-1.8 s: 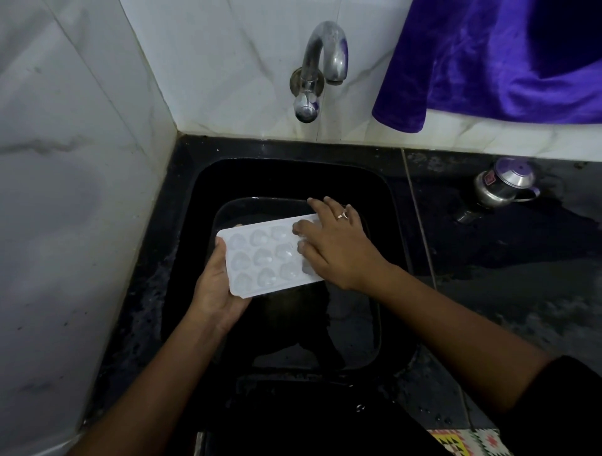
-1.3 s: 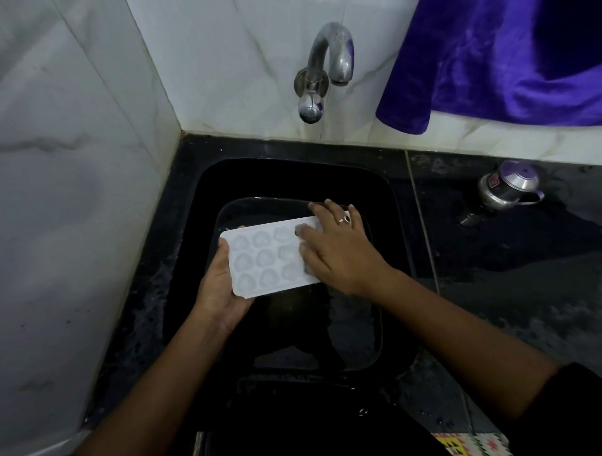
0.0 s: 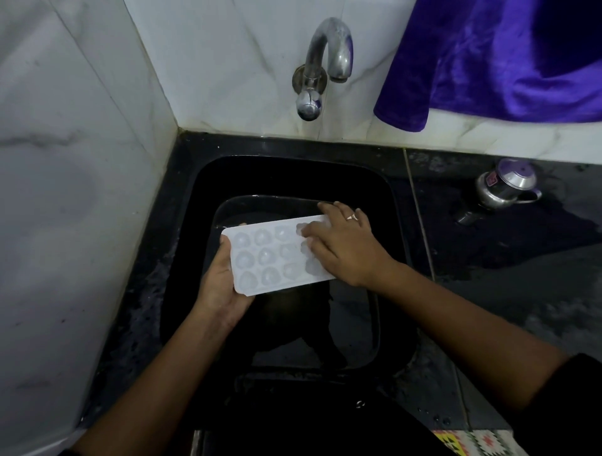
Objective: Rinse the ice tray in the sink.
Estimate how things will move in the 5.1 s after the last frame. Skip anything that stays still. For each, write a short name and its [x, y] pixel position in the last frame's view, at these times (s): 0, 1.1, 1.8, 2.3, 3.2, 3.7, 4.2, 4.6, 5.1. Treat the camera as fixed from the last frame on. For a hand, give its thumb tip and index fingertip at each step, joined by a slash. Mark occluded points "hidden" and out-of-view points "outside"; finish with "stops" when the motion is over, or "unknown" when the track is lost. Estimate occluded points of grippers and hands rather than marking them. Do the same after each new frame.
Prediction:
left hand: [229, 232]/[268, 228] [226, 231]/[266, 227] [230, 228]/[264, 222] [231, 225]/[268, 221] [233, 232]/[266, 224] [230, 230]/[260, 218] [234, 228]/[269, 226] [235, 231]/[262, 224] [234, 233]/[259, 226]
right hand: [310, 237]/[303, 231] [312, 238]/[302, 229] [311, 232]/[305, 226] [308, 237]/[302, 226] [311, 239]/[303, 228] [306, 238]/[304, 229] [311, 235]/[305, 221] [293, 242]/[290, 233] [296, 239]/[292, 232]

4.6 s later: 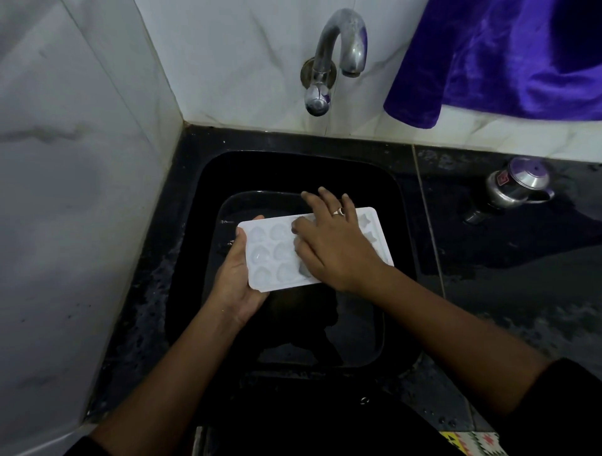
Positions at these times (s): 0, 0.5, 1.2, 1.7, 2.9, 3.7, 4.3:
white plastic ice tray: [313, 248] [309, 249] [311, 250] [307, 249] [309, 254] [310, 253] [293, 256]
left hand: [241, 228]/[268, 221] [240, 230]/[265, 223] [240, 231]/[264, 224] [241, 230]/[265, 222] [243, 232]/[269, 223] [243, 235]/[267, 227] [215, 238]/[248, 227]
right hand: [300, 240]/[296, 230] [303, 238]/[298, 230] [297, 240]/[294, 231] [305, 244]/[297, 231] [298, 236]/[294, 239] [303, 239]/[297, 232] [285, 247]/[281, 230]

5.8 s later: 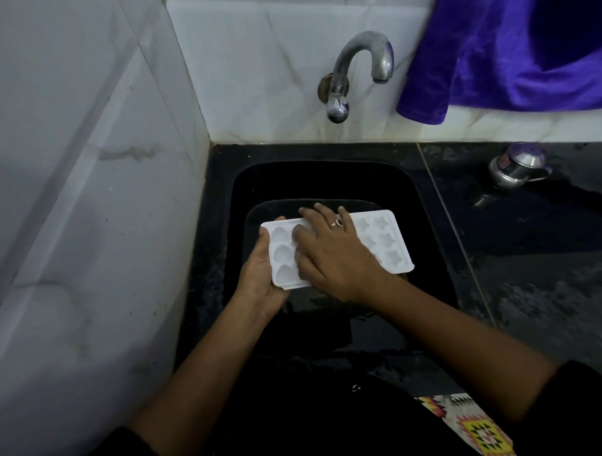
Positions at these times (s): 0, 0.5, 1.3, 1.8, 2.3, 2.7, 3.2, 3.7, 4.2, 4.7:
white plastic ice tray: [336, 248] [332, 253] [330, 258] [338, 264] [330, 259] [334, 262] [335, 260] [333, 260] [345, 266] [344, 266]
left hand: [265, 229]/[293, 225] [262, 234]/[291, 232] [262, 237]/[288, 233] [267, 241]/[296, 238] [262, 240]/[296, 239] [266, 242]/[303, 239] [262, 240]/[296, 239] [258, 241]/[292, 241] [270, 242]/[305, 243] [267, 244]/[304, 246]
right hand: [302, 249]/[301, 239] [297, 251]/[297, 243] [306, 255]/[300, 246] [301, 253]/[303, 248] [306, 258]/[301, 251] [301, 256]/[300, 251] [298, 258]/[297, 251] [301, 257]/[296, 247] [294, 259]/[290, 252] [294, 261]/[287, 254]

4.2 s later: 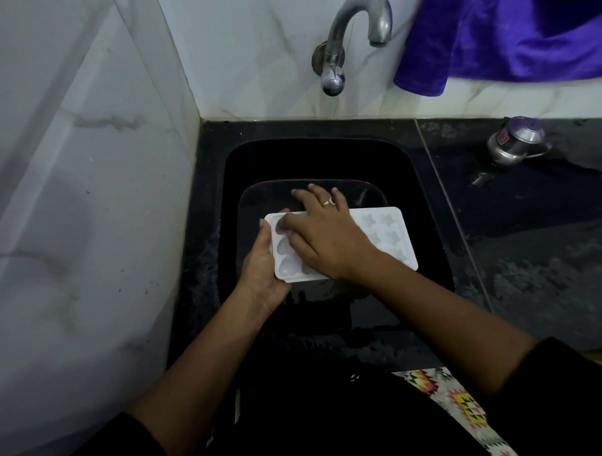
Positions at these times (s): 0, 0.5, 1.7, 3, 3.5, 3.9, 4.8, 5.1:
white plastic ice tray: [340, 244] [340, 244] [335, 240] [338, 247] [336, 244] [329, 238] stops
left hand: [264, 220]/[300, 221] [261, 221]/[299, 223] [258, 219]/[298, 221] [264, 222]/[298, 223] [262, 221]/[297, 223] [251, 217]/[289, 219] stops
right hand: [289, 235]/[284, 230] [288, 238]/[282, 231] [289, 238]/[281, 227] [288, 235]/[283, 232] [285, 241]/[281, 234] [287, 246]/[277, 228] [278, 257]/[276, 250] [275, 258]/[273, 250]

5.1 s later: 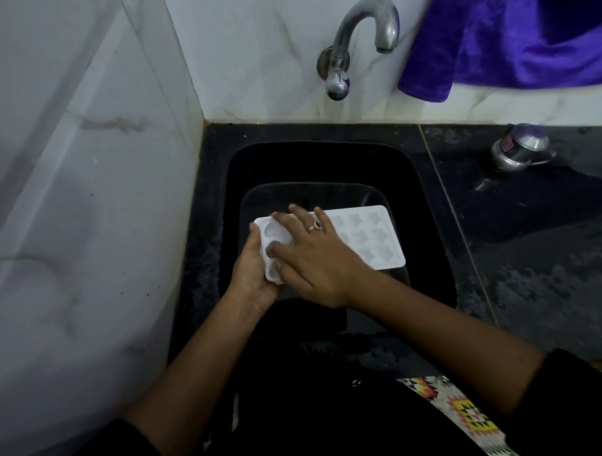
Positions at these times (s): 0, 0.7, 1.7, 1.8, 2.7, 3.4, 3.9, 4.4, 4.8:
white plastic ice tray: [329, 244] [332, 243] [330, 243] [333, 244] [325, 237] [321, 233] [325, 236] [326, 239] [320, 237]
left hand: [255, 223]/[293, 228] [251, 220]/[288, 222] [253, 221]/[291, 225] [255, 223]/[293, 229] [250, 219]/[286, 221] [243, 215]/[275, 214] stops
right hand: [278, 262]/[275, 254] [285, 255]/[276, 249] [285, 256]/[280, 252] [279, 258]/[279, 256] [284, 255]/[278, 250] [292, 257]/[276, 237] [299, 252]/[293, 242] [301, 251]/[293, 243] [304, 254]/[294, 243]

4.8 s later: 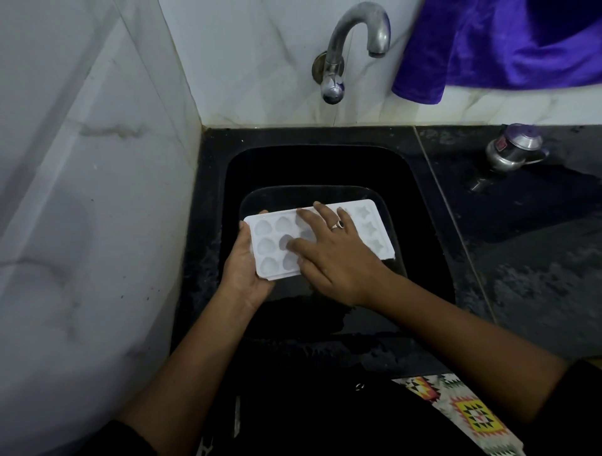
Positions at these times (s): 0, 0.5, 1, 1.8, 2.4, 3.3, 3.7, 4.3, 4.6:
white plastic ice tray: [318, 239] [327, 243] [323, 242] [318, 242] [316, 238] [316, 234] [312, 236] [311, 234] [307, 233]
right hand: [302, 256]/[292, 245] [297, 256]/[295, 248] [297, 255]/[293, 249] [291, 260]/[289, 250] [305, 249]/[302, 241] [305, 242]/[302, 234] [305, 248]/[301, 238] [302, 246]/[299, 237] [299, 247]/[297, 238]

